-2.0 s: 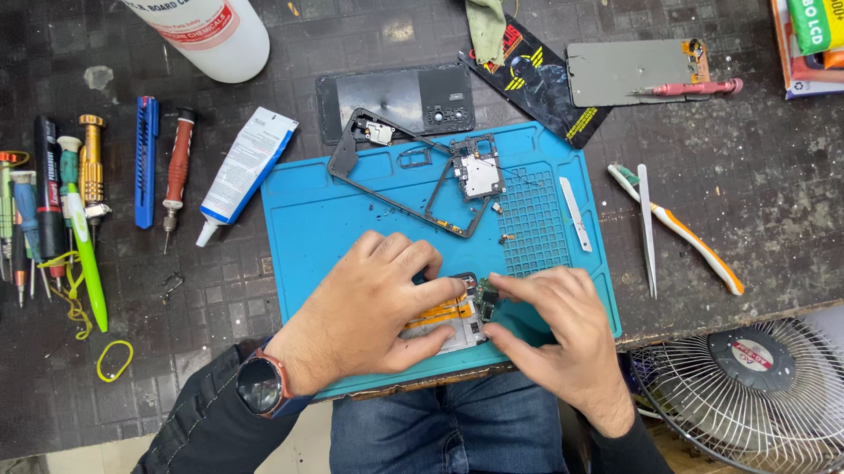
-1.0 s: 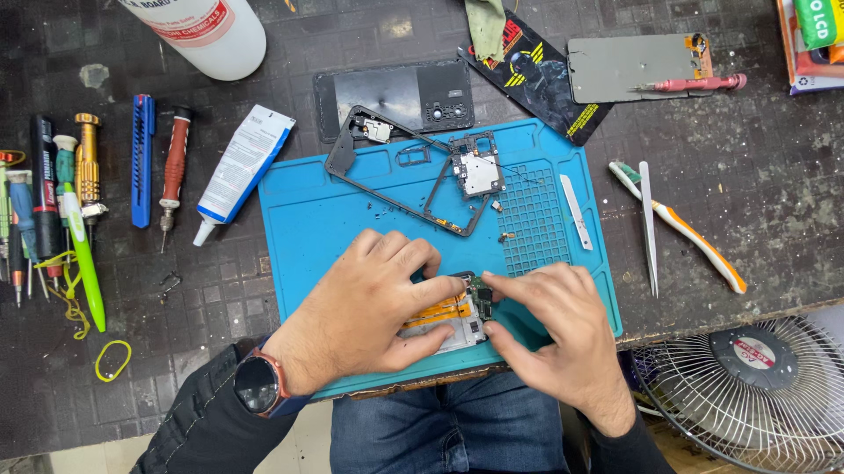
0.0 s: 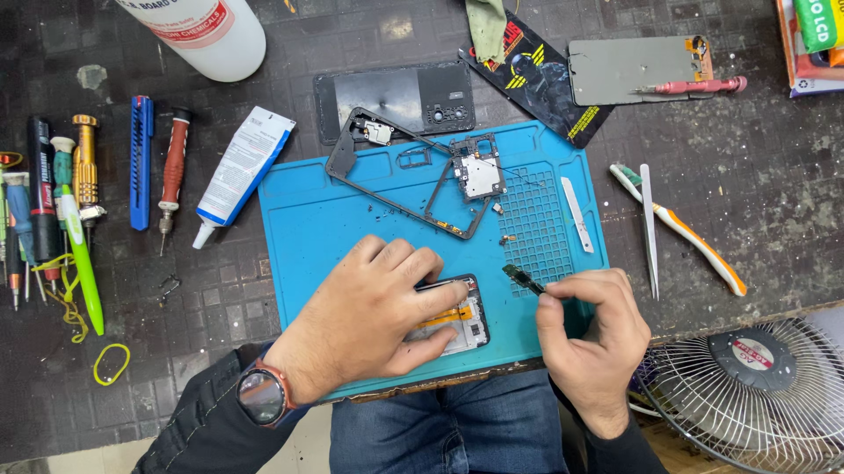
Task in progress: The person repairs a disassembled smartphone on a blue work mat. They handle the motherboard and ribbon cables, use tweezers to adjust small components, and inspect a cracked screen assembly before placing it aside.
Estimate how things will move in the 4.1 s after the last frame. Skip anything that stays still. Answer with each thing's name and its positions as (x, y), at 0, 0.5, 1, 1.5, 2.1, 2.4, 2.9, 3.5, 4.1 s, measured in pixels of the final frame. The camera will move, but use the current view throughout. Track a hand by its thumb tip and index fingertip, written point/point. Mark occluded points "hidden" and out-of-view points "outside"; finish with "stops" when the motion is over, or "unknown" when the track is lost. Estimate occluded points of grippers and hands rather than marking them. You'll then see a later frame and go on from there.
cracked phone screen with grey back: (638, 70) (638, 70) (638, 70) (638, 70) (638, 70) (638, 70) (638, 70) (633, 76) (610, 47)
left hand: (451, 335)/(460, 295) (444, 337)/(459, 291) (446, 340)/(452, 280) (453, 335)/(451, 284) (450, 329)/(450, 282) (450, 357)/(449, 281) (447, 363)/(438, 295) (436, 347)/(426, 291) (437, 341)/(424, 292)
right hand: (545, 292)/(558, 289) (551, 290)/(564, 285) (556, 289)/(569, 284) (554, 292)/(563, 284) (482, 339)/(464, 311) (485, 337)/(481, 312) (590, 254)/(596, 222) (628, 121)/(636, 36) (634, 66)/(634, 47)

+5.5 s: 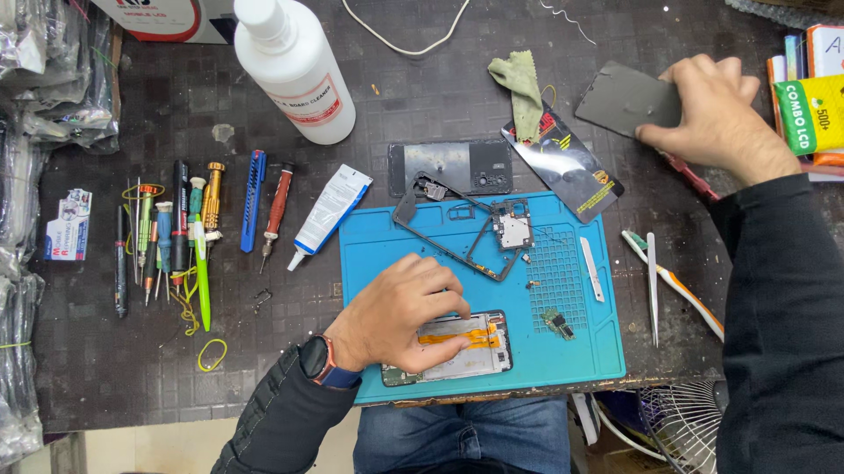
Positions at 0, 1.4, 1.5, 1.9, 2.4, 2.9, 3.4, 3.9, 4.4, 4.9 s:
cracked phone screen with grey back: (636, 105) (623, 283) (613, 304) (586, 337) (580, 340) (588, 349) (580, 359) (613, 377) (529, 350) (534, 364)
left hand: (461, 346)/(458, 320) (448, 317)/(438, 309) (440, 313)/(430, 307) (503, 413)/(475, 351) (527, 407)/(528, 403) (522, 407)/(534, 405) (518, 419)/(528, 417) (494, 412)/(501, 387) (492, 376)/(491, 356) (488, 365)/(492, 347)
right hand: (644, 136)/(673, 88) (633, 300)/(624, 257) (623, 318)/(617, 270) (593, 356)/(587, 306) (588, 358)/(583, 310) (596, 374)/(588, 322) (623, 399)/(552, 308) (616, 453)/(577, 325) (499, 392)/(554, 309) (554, 372)/(557, 314)

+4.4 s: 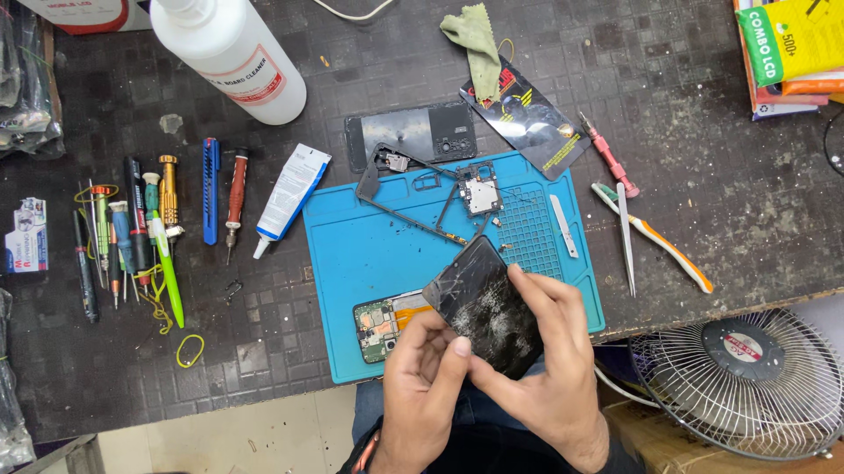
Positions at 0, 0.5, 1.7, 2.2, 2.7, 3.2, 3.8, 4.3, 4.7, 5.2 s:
cracked phone screen with grey back: (488, 311) (495, 325) (494, 340) (495, 344) (492, 344) (495, 341) (569, 310) stops
phone chassis with orange ribbon cables: (400, 323) (400, 323) (400, 323) (400, 323) (400, 323) (400, 323) (400, 323) (436, 313) (439, 310) (438, 303)
left hand: (463, 341)/(463, 322) (458, 331)/(463, 313) (457, 325)/(455, 284) (460, 326)/(456, 291) (458, 326)/(455, 293) (423, 334)/(405, 306) (404, 361)/(356, 306) (385, 368)/(364, 298) (383, 360)/(374, 309) (353, 336)/(365, 309)
right hand: (470, 357)/(517, 267) (525, 331)/(526, 273) (518, 337)/(504, 318) (517, 337)/(505, 323) (517, 335)/(502, 321) (524, 333)/(515, 319) (604, 304)/(595, 277) stops

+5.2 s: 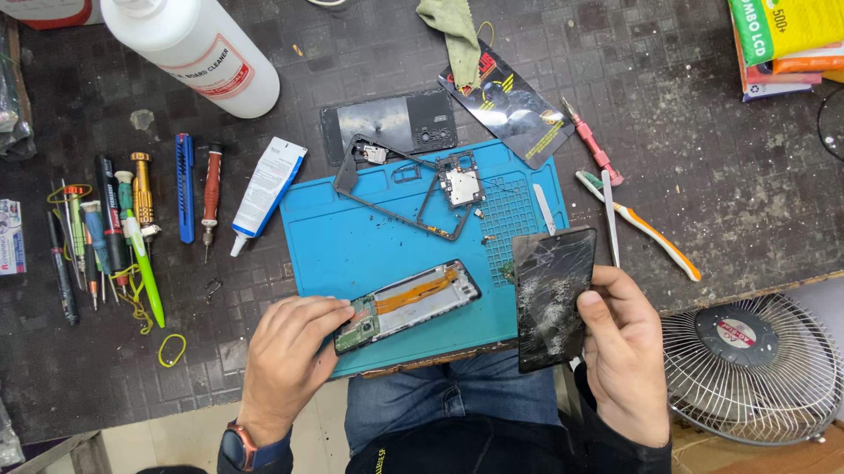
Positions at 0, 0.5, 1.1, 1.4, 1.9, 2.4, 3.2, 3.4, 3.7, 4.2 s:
cracked phone screen with grey back: (553, 299) (572, 313) (447, 306) (420, 301) (419, 297) (407, 296) (407, 302) (390, 282) (388, 301) (389, 296)
phone chassis with orange ribbon cables: (405, 305) (380, 294) (395, 282) (380, 277) (385, 252) (386, 237) (400, 303) (382, 283) (379, 302) (380, 297)
left hand: (336, 335)/(345, 308) (321, 277)/(314, 273) (370, 230)/(369, 225) (373, 236)/(372, 228) (374, 238)/(372, 228) (356, 228)/(373, 224) (387, 257)/(385, 234) (365, 242)/(367, 219) (367, 258)/(368, 237) (365, 254)/(367, 235)
right hand: (587, 294)/(578, 270) (579, 299)/(581, 295) (466, 291)/(456, 289) (442, 291)/(440, 286) (447, 287)/(447, 274) (435, 289)/(434, 260) (422, 294)/(422, 259) (418, 275)/(425, 262) (432, 289)/(435, 279) (426, 282)/(431, 273)

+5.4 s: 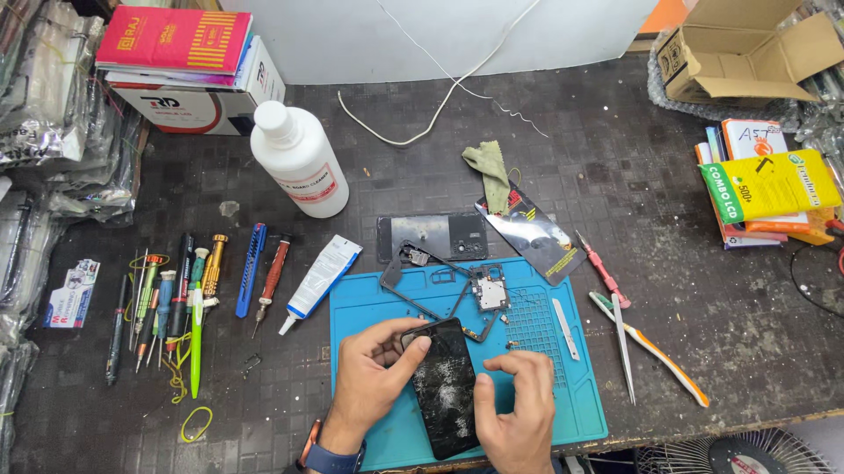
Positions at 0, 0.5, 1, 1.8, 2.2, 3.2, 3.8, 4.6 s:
phone chassis with orange ribbon cables: (442, 388) (446, 388) (445, 391) (445, 399) (444, 403) (447, 411) stops
left hand: (425, 343)/(428, 325) (429, 348)/(430, 330) (429, 349)/(432, 332) (433, 358)/(435, 337) (431, 363)/(431, 343) (374, 419)/(390, 402) (372, 417)/(378, 406) (432, 458)/(411, 389)
right hand: (484, 376)/(494, 364) (488, 379)/(500, 369) (478, 376)/(482, 354) (471, 376)/(474, 375) (471, 380)/(473, 377) (446, 456)/(430, 434) (445, 451)/(435, 429) (496, 440)/(497, 419)

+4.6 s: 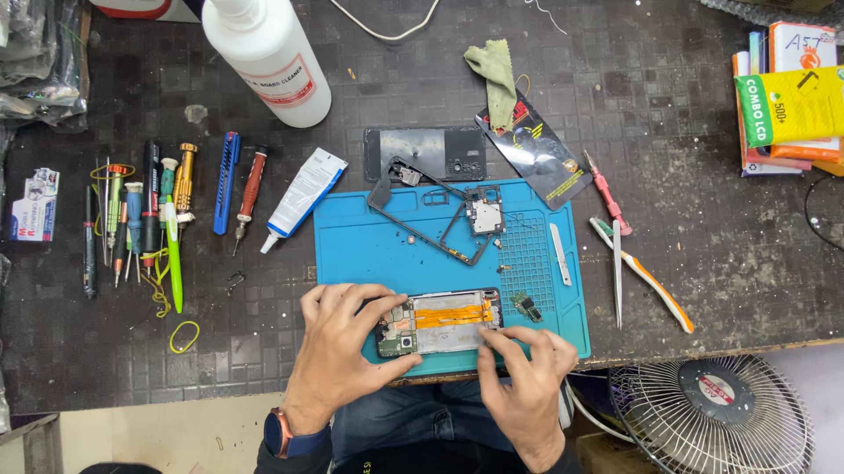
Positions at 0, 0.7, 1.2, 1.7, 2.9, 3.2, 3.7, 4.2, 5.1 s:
phone chassis with orange ribbon cables: (438, 323) (442, 322) (464, 320) stops
metal tweezers: (617, 271) (617, 271) (619, 267) (656, 303) (564, 323) (537, 330) (493, 341) (492, 343) (496, 351)
left hand: (418, 363)/(400, 300) (428, 367)/(409, 293) (478, 346)/(471, 289) (483, 331)/(480, 287) stops
right hand: (481, 350)/(485, 331) (490, 334)/(501, 309) (609, 291)/(636, 281) (629, 308)/(647, 300) (533, 308)/(552, 306) (544, 319)/(547, 311) (516, 331)/(501, 295) (515, 336)/(498, 294) (520, 340)/(505, 301)

